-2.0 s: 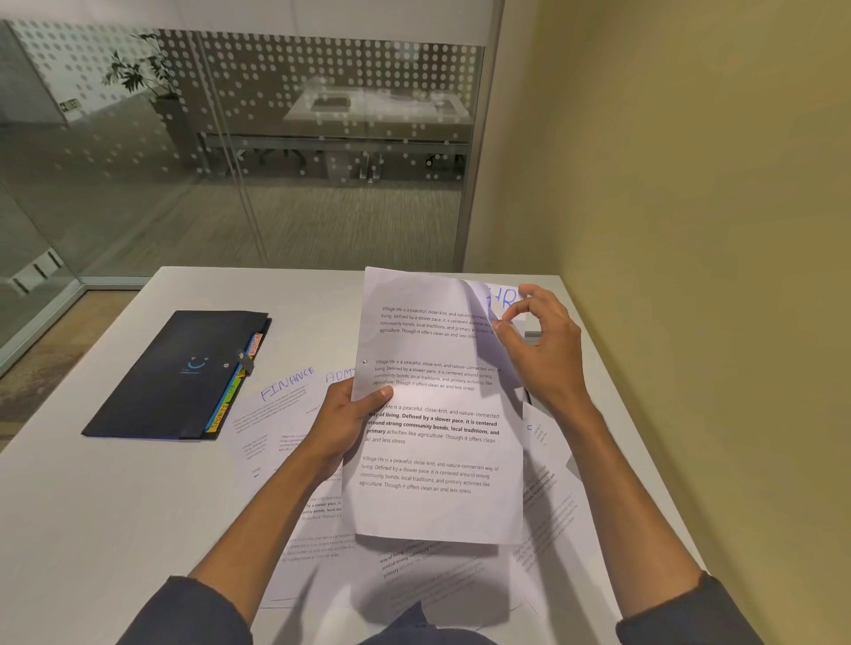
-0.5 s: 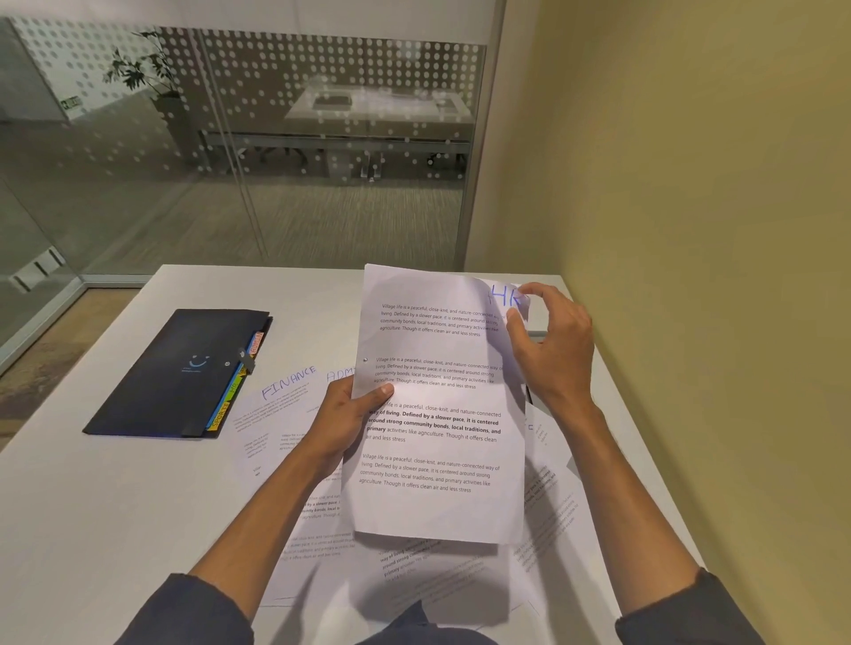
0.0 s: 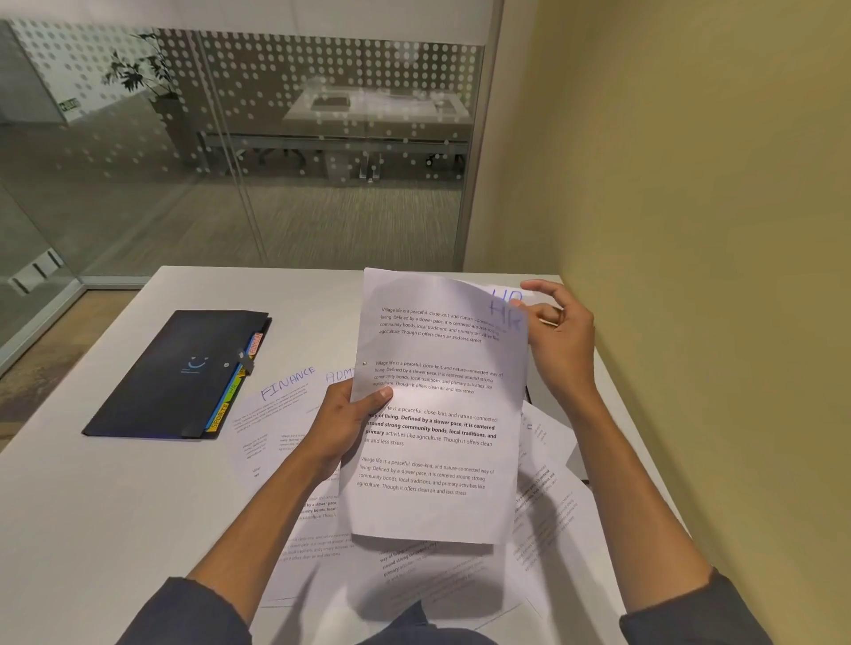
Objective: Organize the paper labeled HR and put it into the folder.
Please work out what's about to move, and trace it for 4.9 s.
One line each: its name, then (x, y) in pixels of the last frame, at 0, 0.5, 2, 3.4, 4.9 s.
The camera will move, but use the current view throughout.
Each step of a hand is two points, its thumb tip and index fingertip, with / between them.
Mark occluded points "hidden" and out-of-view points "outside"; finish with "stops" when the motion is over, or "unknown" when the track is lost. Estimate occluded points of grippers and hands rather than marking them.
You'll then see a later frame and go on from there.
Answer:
stack of papers labeled HR: (436, 406) (434, 405) (431, 401) (426, 400) (406, 408)
left hand: (391, 391)/(401, 382) (390, 392)/(400, 382) (388, 390)/(400, 380) (382, 389)/(391, 379) (366, 403)/(372, 393)
right hand: (516, 302)/(521, 290) (502, 312)/(520, 285) (504, 310)/(512, 290) (497, 315)/(478, 322) (451, 403)/(447, 398)

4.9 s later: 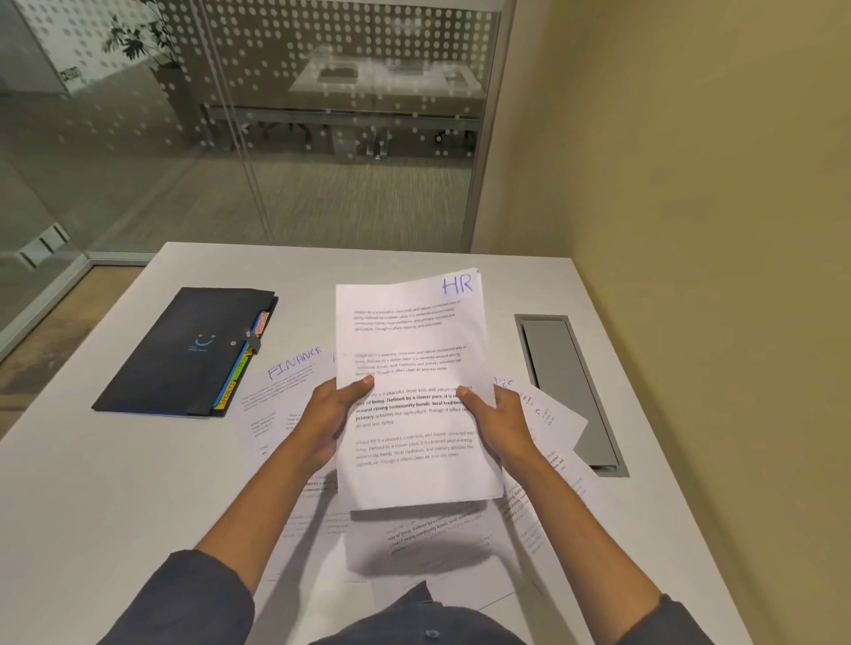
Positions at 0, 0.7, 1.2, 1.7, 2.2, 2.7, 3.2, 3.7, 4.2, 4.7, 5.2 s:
stack of papers labeled HR: (415, 391) (455, 362) (462, 353) (475, 350) (464, 347) (463, 353) (464, 355) (454, 357) (395, 361) (334, 359) (326, 372)
left hand: (375, 385)/(380, 375) (382, 407)/(390, 386) (384, 397)/(389, 381) (375, 395)/(369, 369) (364, 392)/(355, 369) (361, 391)/(355, 363) (357, 384)/(351, 361) (349, 374)/(356, 365) (329, 410)/(332, 389) (271, 409)/(276, 387) (218, 370)/(201, 360)
right hand: (460, 387)/(457, 382) (494, 371)/(495, 363) (498, 367)/(499, 358) (506, 366)/(506, 359) (501, 365)/(503, 357) (500, 369)/(503, 360) (493, 370)/(499, 362) (485, 374)/(485, 365) (434, 372)/(433, 364) (365, 389)/(368, 380) (351, 388)/(355, 380)

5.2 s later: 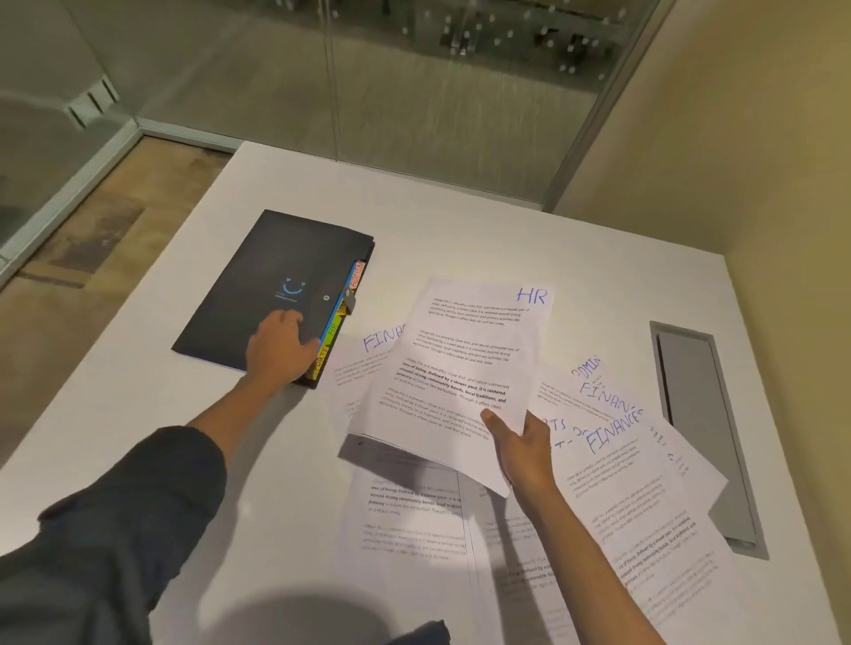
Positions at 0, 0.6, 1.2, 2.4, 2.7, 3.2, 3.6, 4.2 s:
stack of papers labeled HR: (455, 379) (450, 382) (450, 383) (452, 391) (442, 392) (418, 374) (412, 362) (395, 351)
black expanding folder with colored tabs: (277, 295) (275, 297) (282, 323) (288, 336) (287, 345) (309, 355) (319, 365) (330, 353)
left hand: (317, 339)/(297, 321) (319, 352)/(279, 314) (304, 355)/(311, 336) (320, 393)/(337, 342) (309, 391)/(310, 374) (335, 389)/(341, 362) (353, 406)/(360, 374) (361, 383)/(357, 366)
right hand: (487, 411)/(488, 396) (483, 415)/(483, 401) (484, 416)/(486, 400) (486, 424)/(486, 408) (476, 422)/(474, 407) (454, 402)/(452, 388) (438, 382)/(435, 369) (386, 378)/(395, 363)

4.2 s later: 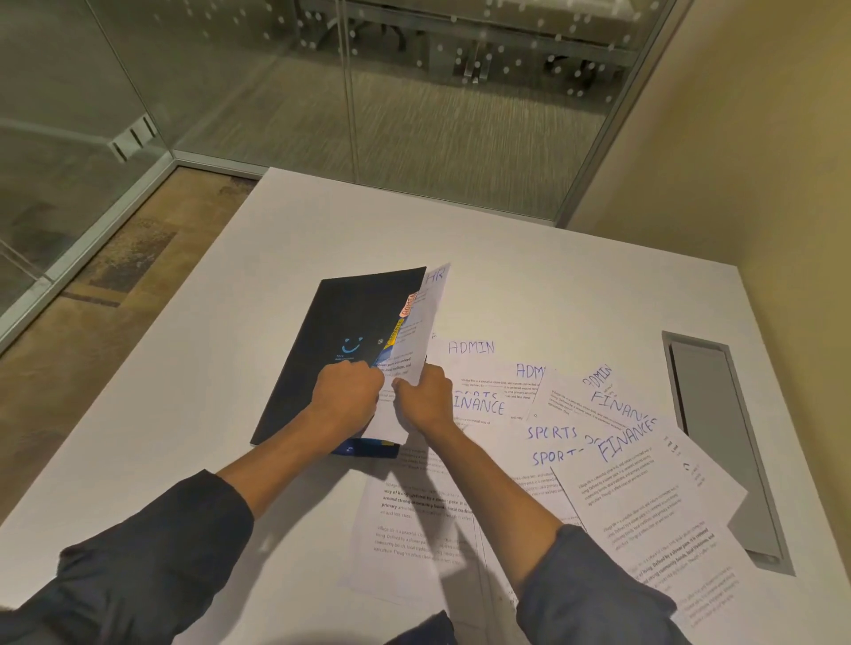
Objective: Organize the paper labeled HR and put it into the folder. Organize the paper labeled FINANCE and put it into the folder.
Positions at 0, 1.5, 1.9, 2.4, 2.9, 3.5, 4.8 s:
stack of papers labeled HR: (407, 356) (411, 362) (389, 340) hidden hidden hidden hidden
black expanding folder with colored tabs: (346, 359) (365, 360) (333, 337) (319, 313) stops
paper sheet labeled FINANCE: (660, 539) (660, 539) (660, 539) (660, 539) (660, 539) (673, 554) (655, 552)
left hand: (375, 386)/(371, 371) (382, 391)/(383, 367) (362, 376)/(366, 340) (385, 380)/(376, 334) (490, 535)/(472, 477) (537, 574)/(489, 506) (564, 615)/(539, 543)
right hand: (398, 382)/(407, 368) (400, 414)/(412, 400) (415, 449)/(430, 424) (422, 470)/(439, 430) (544, 518)/(548, 495) (654, 594)/(664, 548) (718, 573)/(738, 561)

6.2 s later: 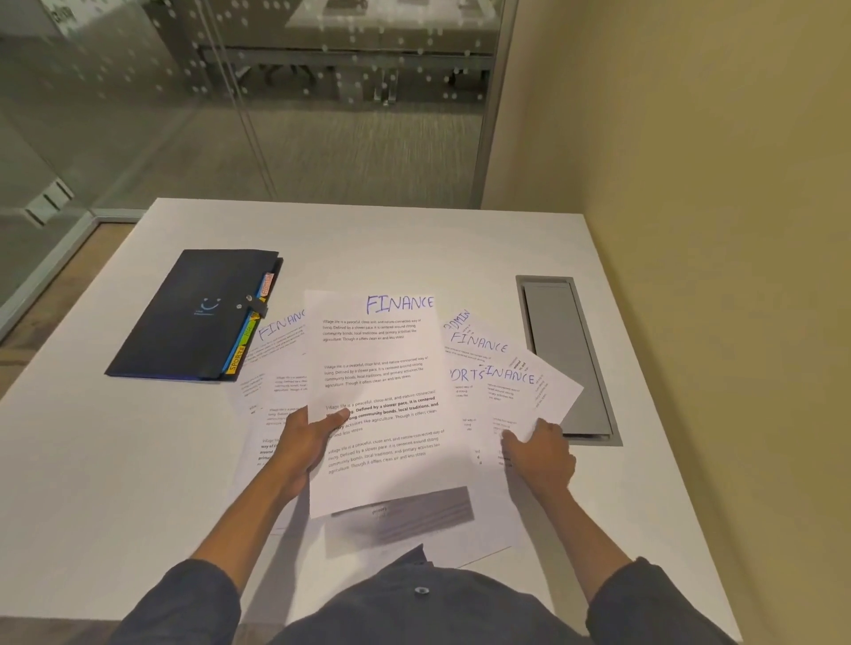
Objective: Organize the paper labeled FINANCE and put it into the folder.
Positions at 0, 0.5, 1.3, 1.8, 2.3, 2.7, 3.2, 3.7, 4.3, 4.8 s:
paper sheet labeled FINANCE: (384, 398) (386, 403) (375, 387) (378, 374) (368, 368) (429, 376) hidden hidden hidden hidden
paper sheet labeled FINANCE: (489, 428) (487, 428) (500, 376) (486, 348) (449, 346) (436, 351) (418, 361) (417, 397) (420, 387) (410, 384)
left hand: (349, 414)/(349, 399) (350, 417)/(349, 401) (339, 398)/(337, 386) (354, 383)/(355, 369) (382, 367)/(395, 360) (383, 363)/(391, 353) (381, 358)/(385, 349) (384, 368)/(385, 359) (388, 380)/(386, 362) (379, 374)/(377, 365)
right hand: (510, 434)/(531, 436) (500, 442)/(530, 435) (543, 351)/(540, 341) (544, 320)/(547, 310) (497, 332)/(506, 323) (484, 339)/(487, 326) (458, 365)/(455, 354) (454, 361)/(454, 350) (451, 374)/(456, 360) (457, 383)/(455, 377)

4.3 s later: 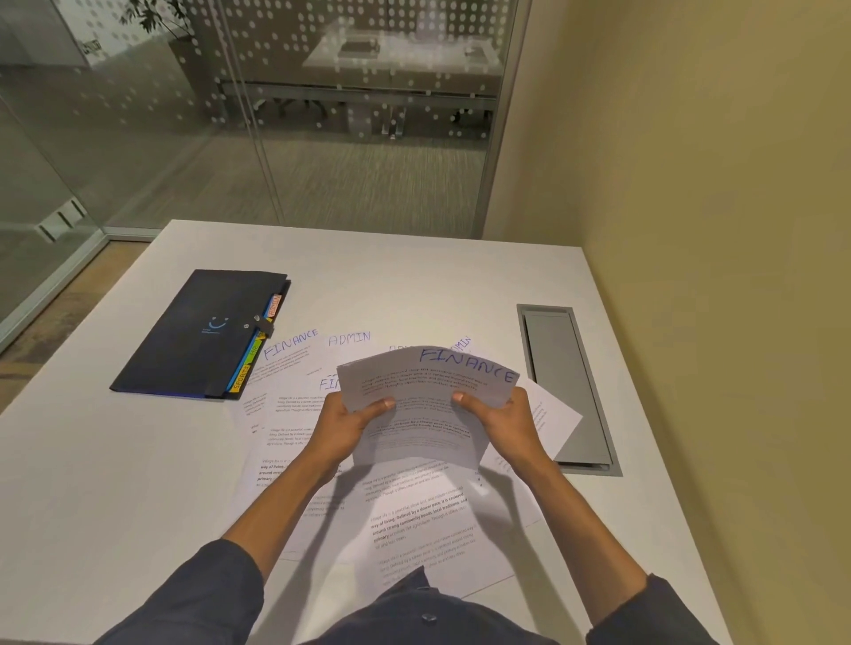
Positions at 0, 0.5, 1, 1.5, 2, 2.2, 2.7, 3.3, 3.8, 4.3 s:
paper sheet labeled FINANCE: (424, 410) (414, 407) (410, 406) (385, 397) (385, 397) (383, 390) (367, 374) (377, 351) hidden hidden
paper sheet labeled FINANCE: (482, 378) (482, 378) (482, 378) (466, 364) (462, 362) (465, 354) (478, 360) (491, 330) (445, 364) (435, 365)
left hand: (393, 402)/(391, 384) (384, 396)/(382, 387) (378, 427)/(378, 413) (356, 422)/(356, 407) (354, 423)/(356, 409) (354, 417)/(354, 403) (334, 401)/(334, 385) (351, 379)/(351, 363) (391, 390)/(404, 385) (365, 353)/(398, 356)
right hand: (454, 398)/(460, 384) (460, 407)/(457, 401) (459, 397)/(455, 400) (480, 406)/(505, 411) (488, 401)/(499, 397) (488, 389)/(486, 391) (523, 332)/(523, 331) (561, 267)/(559, 271) (510, 308)/(512, 309) (499, 310)/(496, 309)

